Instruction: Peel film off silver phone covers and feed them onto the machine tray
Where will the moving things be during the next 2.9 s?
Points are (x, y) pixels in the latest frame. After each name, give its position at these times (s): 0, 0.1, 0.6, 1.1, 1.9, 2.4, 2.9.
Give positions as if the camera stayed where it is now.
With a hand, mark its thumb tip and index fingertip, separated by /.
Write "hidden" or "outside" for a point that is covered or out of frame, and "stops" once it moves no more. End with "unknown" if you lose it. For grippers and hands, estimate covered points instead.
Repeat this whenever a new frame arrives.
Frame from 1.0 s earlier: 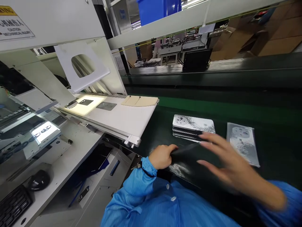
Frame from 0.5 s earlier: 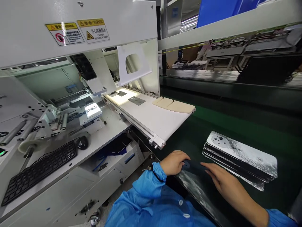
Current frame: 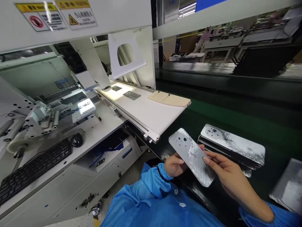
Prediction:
silver phone cover: (192, 156) (191, 153) (196, 139) (156, 112) (150, 104) (147, 102) (146, 102)
small bunch of silver phone covers: (193, 159) (192, 156) (185, 156) (182, 154) stops
left hand: (188, 162)/(202, 148) (188, 158)/(201, 146) (180, 146)/(185, 144) (177, 147)/(186, 149) stops
right hand: (202, 157)/(198, 153) (203, 156)/(199, 152) (209, 144)/(213, 153) (164, 109)/(165, 107) (150, 120)/(154, 112) (144, 115)/(146, 108) (144, 116)/(146, 108)

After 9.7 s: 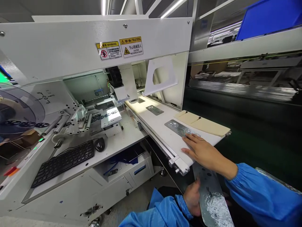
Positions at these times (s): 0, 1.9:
silver phone cover: (181, 130) (173, 122)
small bunch of silver phone covers: (212, 197) (211, 189)
left hand: (196, 176)/(223, 189) (206, 186)/(220, 188)

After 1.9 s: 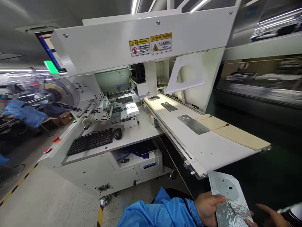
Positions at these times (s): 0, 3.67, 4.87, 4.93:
silver phone cover: hidden (217, 144) (211, 138) (212, 138)
small bunch of silver phone covers: (231, 203) (229, 213) stops
left hand: (225, 198)/(243, 206) (223, 198)/(240, 209) (224, 199)/(236, 206) (224, 199)/(236, 206)

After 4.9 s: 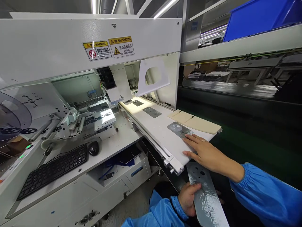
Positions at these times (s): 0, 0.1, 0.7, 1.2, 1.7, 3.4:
small bunch of silver phone covers: (206, 196) (206, 196) (206, 196) (207, 195) (208, 189) (298, 205)
left hand: (199, 184)/(209, 185) (200, 184)/(209, 185) (200, 184)/(210, 186) (201, 183)/(213, 187) (202, 181)/(213, 183) outside
right hand: (182, 151)/(181, 139) (181, 151)/(181, 139) (180, 150)/(179, 137) (179, 148)/(178, 136) (220, 199)/(219, 188) unknown

